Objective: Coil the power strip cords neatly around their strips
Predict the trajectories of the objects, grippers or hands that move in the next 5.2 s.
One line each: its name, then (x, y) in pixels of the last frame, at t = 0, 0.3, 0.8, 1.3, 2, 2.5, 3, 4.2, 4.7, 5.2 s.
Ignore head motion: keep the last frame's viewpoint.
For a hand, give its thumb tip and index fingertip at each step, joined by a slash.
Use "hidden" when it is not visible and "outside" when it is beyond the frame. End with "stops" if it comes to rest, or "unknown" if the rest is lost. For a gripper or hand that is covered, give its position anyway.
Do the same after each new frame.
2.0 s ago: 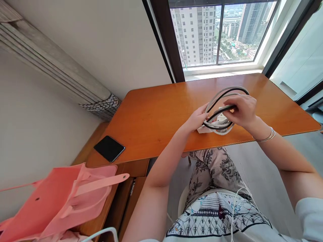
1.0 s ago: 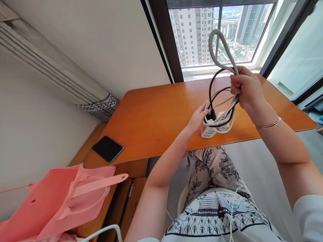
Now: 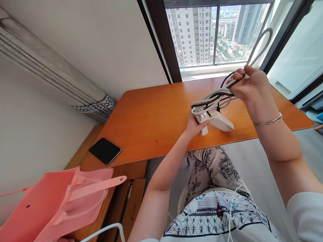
white power strip with grey cord: (203, 124) (198, 125) (193, 127) (192, 127) (194, 120) (198, 124) (197, 122) (129, 116) (126, 119) (124, 121)
cream power strip with black cord: (221, 122) (208, 137) (203, 140) (203, 140) (207, 131) (205, 126) (203, 124) (138, 119) stops
left hand: (211, 122)/(203, 110) (203, 120)/(201, 112) (198, 122)/(198, 113) (194, 118)/(196, 111) (199, 109)/(190, 106) (203, 121)/(189, 107) (203, 127)/(202, 121) (131, 115)/(128, 116) (123, 119)/(119, 117) (193, 119)/(193, 116)
right hand: (236, 59)/(245, 71) (230, 64)/(236, 70) (228, 87)/(230, 92) (226, 101)/(212, 108) (202, 120)/(205, 115) (204, 115)/(207, 111) (203, 113)/(205, 110) (208, 128)/(205, 126) (208, 128)/(205, 127) (207, 131)/(204, 126)

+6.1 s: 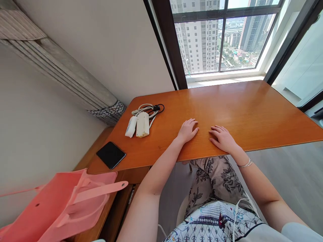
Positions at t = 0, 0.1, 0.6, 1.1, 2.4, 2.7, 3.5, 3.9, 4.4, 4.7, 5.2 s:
white power strip with grey cord: (131, 126) (131, 126) (131, 126) (131, 126) (131, 126) (131, 126) (133, 122) (135, 121) (154, 119) (180, 120) (190, 119)
cream power strip with black cord: (143, 124) (143, 124) (143, 124) (143, 124) (143, 124) (143, 124) (142, 124) (143, 123) (159, 122) (184, 126) (192, 126)
left hand: (197, 128)/(197, 123) (197, 128)/(197, 123) (197, 128)/(198, 123) (198, 128)/(198, 123) (184, 121)/(183, 113) (157, 118)/(145, 109) (149, 126)/(131, 122) (148, 124)/(131, 121) (163, 125)/(151, 117) (183, 134)/(180, 118) (190, 135)/(190, 118)
right hand: (210, 138)/(208, 133) (210, 138)/(208, 133) (210, 139)/(208, 133) (210, 138)/(209, 133) (210, 138)/(208, 133) (210, 138)/(208, 133) (210, 138)/(208, 133) (210, 138)/(208, 133) (210, 138)/(208, 133) (212, 134)/(210, 130) (213, 115)/(216, 112)

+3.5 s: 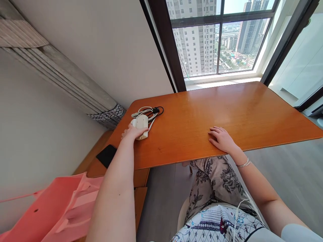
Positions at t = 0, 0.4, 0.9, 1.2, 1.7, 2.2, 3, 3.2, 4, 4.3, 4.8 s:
white power strip with grey cord: (133, 124) (135, 123) (153, 122) (180, 122) (189, 120) (182, 122) (179, 122) (179, 122) (177, 119) stops
cream power strip with black cord: (142, 126) (143, 125) (159, 124) (183, 128) (191, 128) (191, 125) (180, 129) (178, 129) (175, 127) (174, 126) (173, 126)
left hand: (149, 129)/(131, 125) (148, 127)/(131, 124) (163, 127)/(151, 120) (183, 135)/(179, 119) (189, 137)/(190, 119) (203, 123)/(203, 113) (205, 121)/(206, 115) (202, 118)/(205, 115) (202, 114)/(202, 111) (202, 116)/(202, 113) (199, 110)/(198, 109)
right hand: (210, 139)/(208, 134) (209, 139)/(208, 134) (210, 139)/(208, 134) (211, 135)/(209, 131) (212, 116)/(215, 113) (211, 120)/(214, 117) (214, 116)/(214, 113) (213, 115)/(214, 113) (211, 114)/(213, 112) stops

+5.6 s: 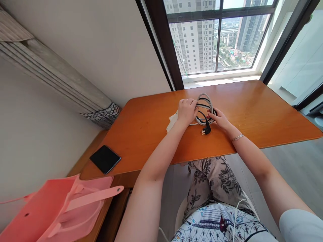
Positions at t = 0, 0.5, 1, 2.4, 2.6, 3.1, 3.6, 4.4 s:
white power strip with grey cord: (174, 118) (175, 116) (177, 113) (181, 112) (181, 111) (183, 110) (183, 111) (188, 112)
cream power strip with black cord: (172, 125) (178, 121) (178, 121) (177, 123) (176, 125) (175, 127) (176, 126) (171, 127)
left hand: (198, 107)/(198, 103) (202, 127)/(209, 120) (197, 107)/(200, 107) (203, 115)/(203, 118) (200, 114)/(199, 116) (200, 114)/(198, 114) (207, 120)/(204, 117) (180, 103)/(183, 109)
right hand: (207, 113)/(208, 111) (209, 110)/(209, 111) (209, 109)/(210, 113) (206, 114)/(207, 109) (207, 113)/(207, 110) (213, 107)/(207, 109) (208, 114)/(208, 111) (206, 121)/(203, 120)

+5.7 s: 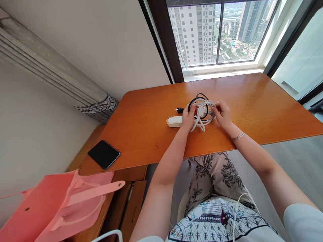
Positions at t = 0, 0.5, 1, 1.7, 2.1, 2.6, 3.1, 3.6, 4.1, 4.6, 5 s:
white power strip with grey cord: (200, 110) (194, 107) (195, 107) (206, 112) (209, 110) (210, 110) (202, 112) (205, 109) (203, 111) stops
left hand: (194, 104)/(197, 106) (202, 111)/(204, 107) (203, 110)/(205, 108) (206, 109)/(204, 111) (208, 114)/(202, 107) (201, 110)/(201, 106) (212, 124)/(212, 120) (201, 111)/(203, 113) (198, 106)/(193, 110) (194, 104)/(189, 107) (192, 103)/(197, 109)
right hand: (210, 106)/(213, 109) (212, 107)/(211, 106) (210, 111)/(210, 113) (216, 107)/(222, 107) (221, 99)/(227, 101) (223, 102)/(224, 102) (223, 100)/(225, 100) (219, 102)/(221, 101) (229, 96)/(226, 100) (224, 99)/(224, 103) (221, 106)/(218, 109)

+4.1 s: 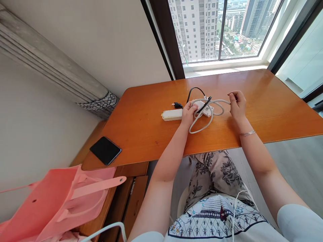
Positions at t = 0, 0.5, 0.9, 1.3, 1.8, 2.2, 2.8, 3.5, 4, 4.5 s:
cream power strip with black cord: (173, 115) (173, 115) (173, 115) (175, 115) (174, 115) (178, 113) (180, 115) (182, 107) (180, 103) (184, 104)
left hand: (199, 103)/(193, 108) (195, 102)/(189, 105) (192, 100)/(198, 107) (203, 112)/(207, 112) (200, 104)/(202, 110) (195, 102)/(199, 109) (195, 114)/(197, 110) (192, 114)/(195, 101) (194, 110)/(195, 100) (195, 111)/(196, 101)
right hand: (231, 93)/(228, 97) (226, 97)/(225, 100) (222, 104)/(219, 106) (217, 117)/(211, 107) (214, 116)/(212, 114) (222, 100)/(222, 99) (223, 110)/(221, 110) (214, 107)/(220, 113) (211, 101)/(207, 107) (204, 111)/(205, 95)

